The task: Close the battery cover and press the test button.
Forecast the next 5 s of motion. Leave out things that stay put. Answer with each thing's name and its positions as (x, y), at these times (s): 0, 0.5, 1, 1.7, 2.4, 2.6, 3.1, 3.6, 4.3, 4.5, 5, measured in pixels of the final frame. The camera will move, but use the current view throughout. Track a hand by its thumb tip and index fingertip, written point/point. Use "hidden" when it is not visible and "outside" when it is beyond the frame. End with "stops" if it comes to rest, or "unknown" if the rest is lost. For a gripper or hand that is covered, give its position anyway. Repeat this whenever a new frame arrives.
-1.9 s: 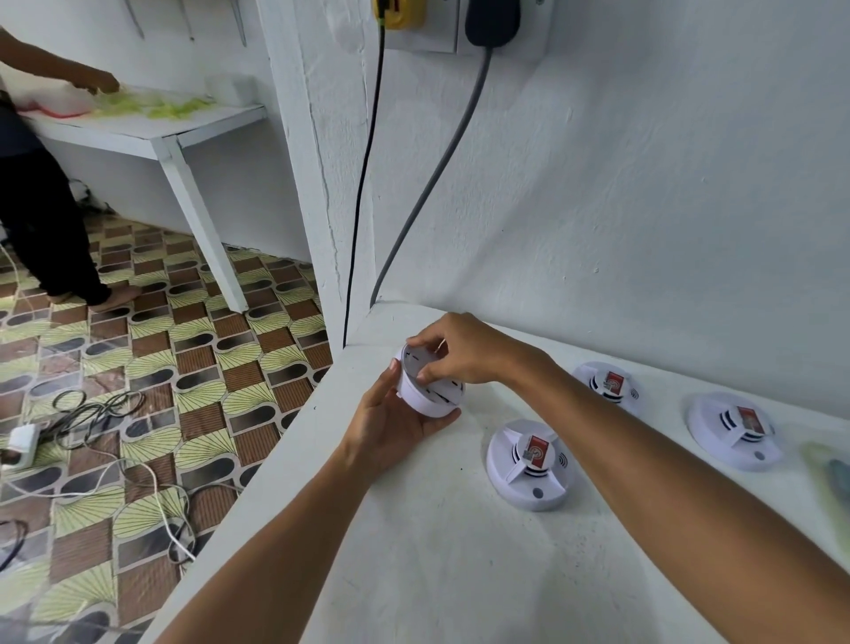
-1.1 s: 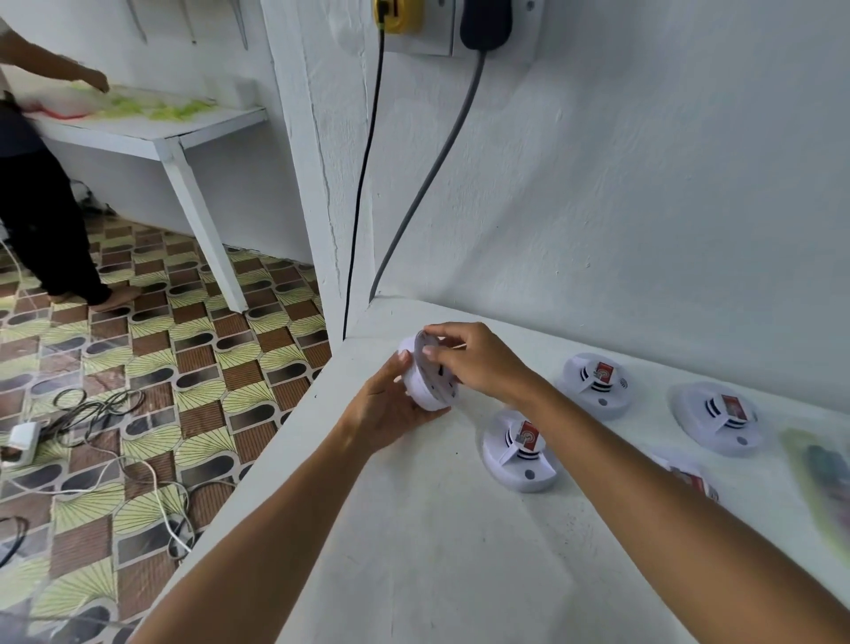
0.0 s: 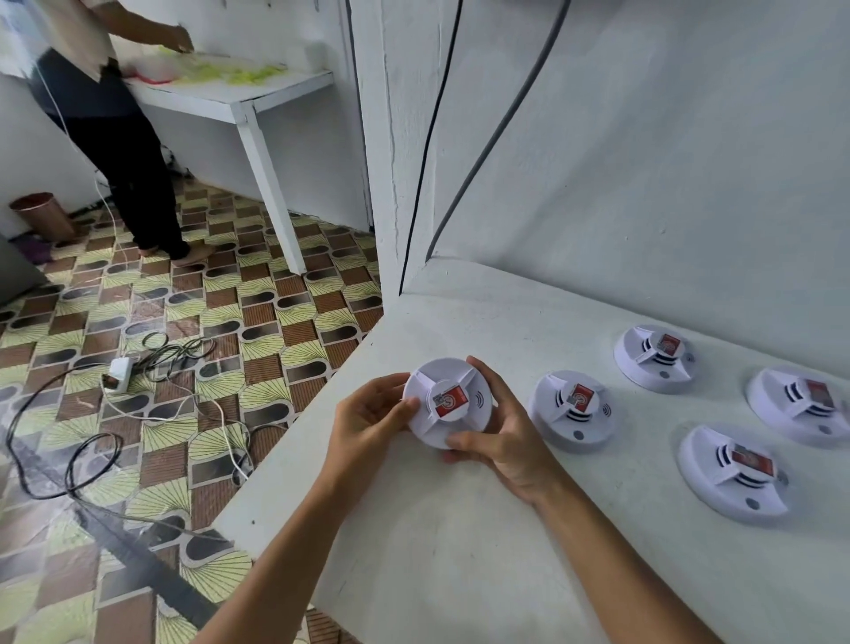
right hand: (444, 439)/(460, 364) (447, 442)/(459, 368) (444, 441)/(460, 367) (463, 408)/(463, 363) (448, 438)/(467, 366) (447, 435)/(466, 365) (449, 436)/(464, 365) (449, 435)/(467, 364) (449, 435)/(466, 366) (471, 442)/(465, 368) (465, 438)/(467, 370)

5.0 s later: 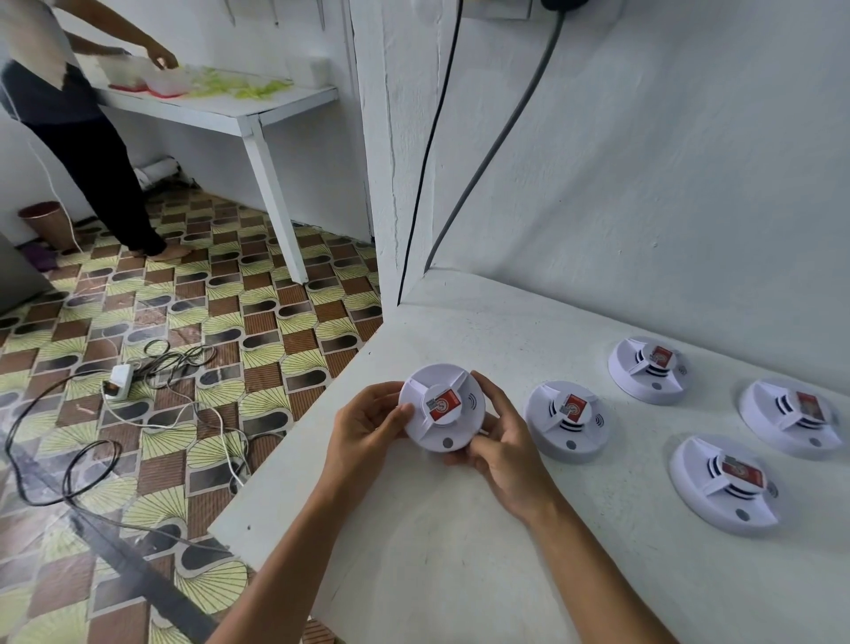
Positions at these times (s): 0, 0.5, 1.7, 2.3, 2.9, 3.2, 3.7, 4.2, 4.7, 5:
white round smoke detector: (442, 408) (442, 408) (442, 407) (443, 407) (442, 407) (442, 407) (442, 405) (556, 325) (542, 322) (530, 325)
left hand: (408, 405)/(411, 390) (408, 404)/(411, 390) (410, 404)/(412, 389) (408, 404)/(413, 390) (411, 403)/(412, 389) (410, 404)/(413, 390) (408, 398)/(414, 386) (567, 384)/(550, 299) (537, 359)/(533, 304) (519, 356)/(522, 302)
right hand: (459, 446)/(462, 379) (457, 444)/(463, 379) (455, 444)/(462, 379) (457, 446)/(462, 380) (457, 446)/(463, 379) (459, 446)/(462, 380) (464, 428)/(459, 375) (560, 348)/(562, 309) (647, 362)/(653, 334) (626, 394)/(641, 338)

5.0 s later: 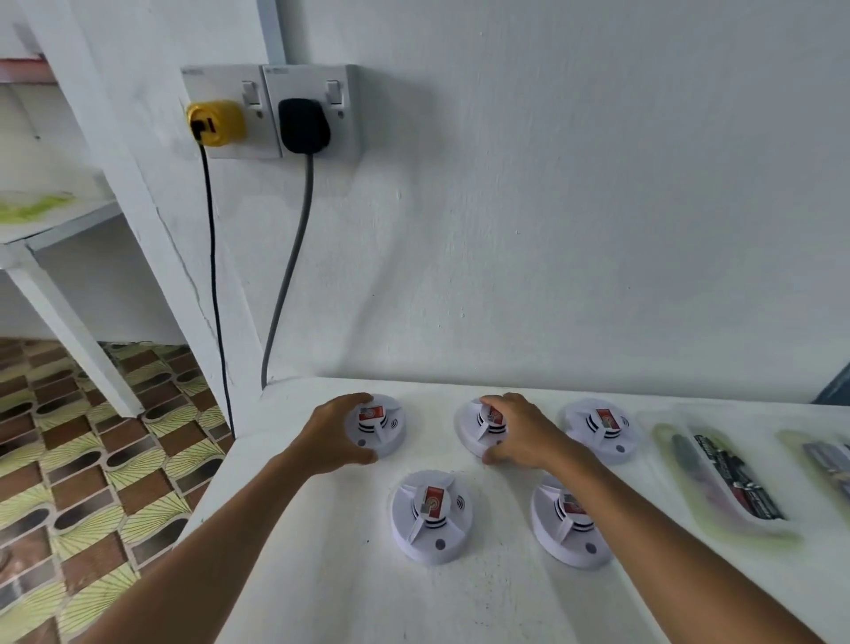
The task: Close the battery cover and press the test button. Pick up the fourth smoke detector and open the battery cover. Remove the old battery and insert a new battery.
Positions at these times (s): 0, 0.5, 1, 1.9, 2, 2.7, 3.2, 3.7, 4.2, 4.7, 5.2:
white round smoke detector: (483, 426) (484, 425) (491, 426) (553, 397) (557, 401) (535, 417) (535, 419) (534, 421) (500, 418) (434, 401) (573, 392)
white battery cover plate: hidden hidden hidden (560, 389) (563, 395) (543, 413) (544, 415) (542, 418) (524, 412) (490, 433) (517, 445)
black AA battery: hidden hidden hidden hidden hidden hidden hidden hidden hidden (454, 417) (609, 408)
black AA battery: hidden hidden hidden hidden hidden hidden hidden hidden hidden (441, 407) (577, 396)
left hand: (377, 456)/(367, 397) (377, 453)/(367, 395) (405, 429)/(386, 367) (538, 370)/(565, 373) (539, 374)/(573, 379) (534, 386)/(558, 403) (535, 380)/(555, 404) (523, 386)/(552, 407) (493, 381)/(519, 400) (416, 367)/(444, 374) (547, 361)/(579, 367)
right hand: (480, 459)/(478, 399) (481, 453)/(478, 397) (483, 424)/(494, 388) (547, 414)/(563, 374) (546, 420)/(562, 378) (544, 453)/(539, 390) (538, 458)/(543, 393) (527, 434)/(544, 393) (510, 433)/(513, 382) (477, 442)/(493, 432) (595, 406)/(594, 399)

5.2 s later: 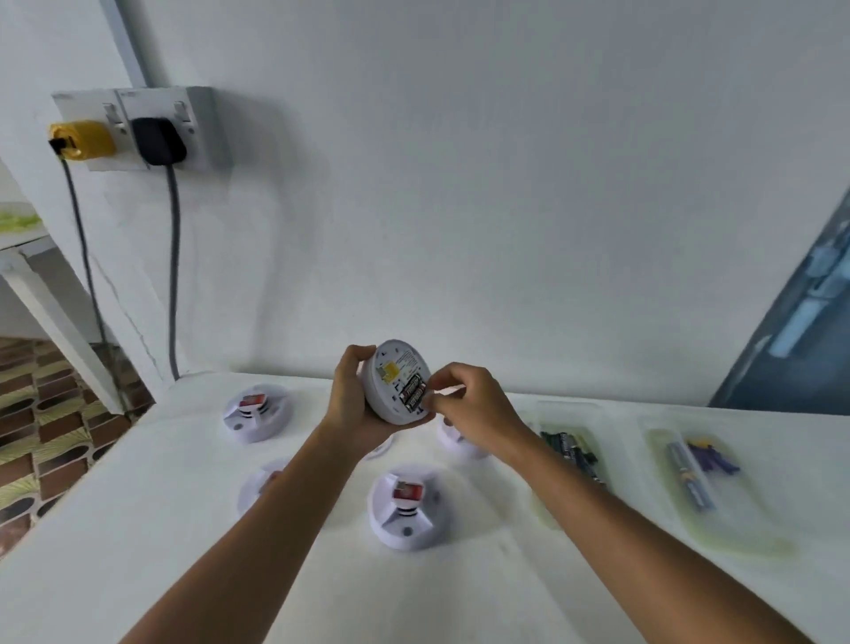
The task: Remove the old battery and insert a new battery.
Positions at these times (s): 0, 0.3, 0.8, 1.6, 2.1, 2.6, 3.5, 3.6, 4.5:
white round smoke detector: (396, 382) (559, 387) (725, 407) (734, 412) (684, 409) (689, 416) (688, 413) (694, 411) (599, 402)
black AA battery: (416, 397) (595, 403) (777, 427) (767, 436) (756, 493) stops
black AA battery: (410, 388) (569, 392) (736, 415) (743, 428) (692, 416) (703, 422) (732, 414) (735, 413) hidden
left hand: (381, 354)/(417, 361) (542, 351)/(576, 365) (734, 366)/(732, 383) (747, 379)/(732, 388) (682, 372)/(683, 383) (671, 377)/(706, 395) (670, 376)/(705, 400) (673, 375)/(713, 397) (578, 368)/(607, 380)
right hand: (427, 397)/(427, 391) (577, 411)/(578, 390) (730, 450)/(739, 422) (737, 415)/(751, 411) (714, 470)/(720, 461) (715, 426)/(712, 407) (728, 437)/(706, 416) (746, 407)/(730, 396) (671, 424)/(658, 423)

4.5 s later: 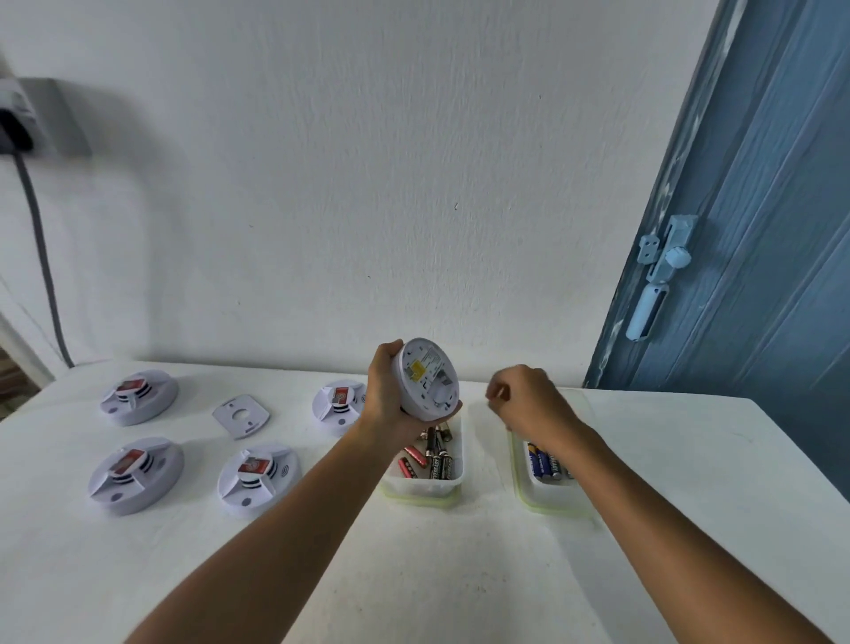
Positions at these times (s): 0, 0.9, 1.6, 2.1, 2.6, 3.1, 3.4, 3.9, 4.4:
white round smoke detector: (426, 380) (368, 384) (365, 388) (358, 387) (362, 377) (359, 374) (352, 377) (352, 384) (353, 387)
black AA battery: hidden hidden hidden (405, 390) (380, 382) (376, 385) (370, 386) (367, 396) (368, 397)
black AA battery: hidden hidden hidden (424, 467) (424, 467) (424, 467) (424, 467) (418, 454) (413, 442)
left hand: (408, 348)/(436, 359) (345, 350)/(377, 361) (341, 353)/(371, 363) (336, 356)/(370, 364) (336, 347)/(377, 347) (333, 348)/(370, 345) (330, 351)/(362, 350) (329, 356)/(365, 357) (331, 359)/(365, 360)
right hand: (497, 399)/(488, 399) (435, 438)/(429, 426) (439, 438)/(419, 437) (404, 396)/(396, 380) (380, 364)/(386, 358) (404, 394)/(385, 357) (433, 391)/(410, 385) (441, 459)/(437, 452) (432, 448)/(426, 445)

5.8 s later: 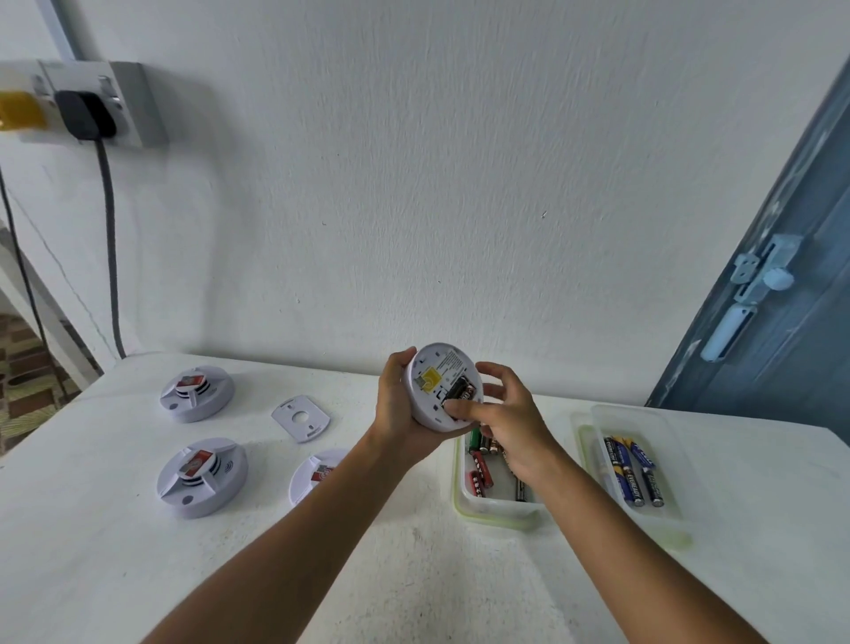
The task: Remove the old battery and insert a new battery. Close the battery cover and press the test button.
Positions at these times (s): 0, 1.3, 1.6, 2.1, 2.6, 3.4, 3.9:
white round smoke detector: (444, 386) (434, 400) (391, 403) (217, 389) (195, 398) stops
white battery cover plate: (300, 418) (300, 418) (300, 418) (292, 414) (226, 384) (193, 392) (199, 396)
black AA battery: (464, 394) (447, 421) (405, 424) (237, 403) (212, 410) hidden hidden
black AA battery: (454, 390) (441, 412) (397, 414) (216, 394) (182, 403) hidden hidden
left hand: (419, 356)/(466, 365) (412, 361)/(458, 376) (365, 366)/(411, 378) (198, 358)/(233, 360) (178, 368)/(220, 370) (184, 366)/(219, 370) (188, 351)/(225, 369)
right hand: (443, 403)/(470, 364) (447, 411)/(442, 372) (404, 411)/(399, 376) (296, 421)/(304, 404) (227, 401)/(234, 359) (190, 407)/(201, 369) (188, 408)/(219, 355)

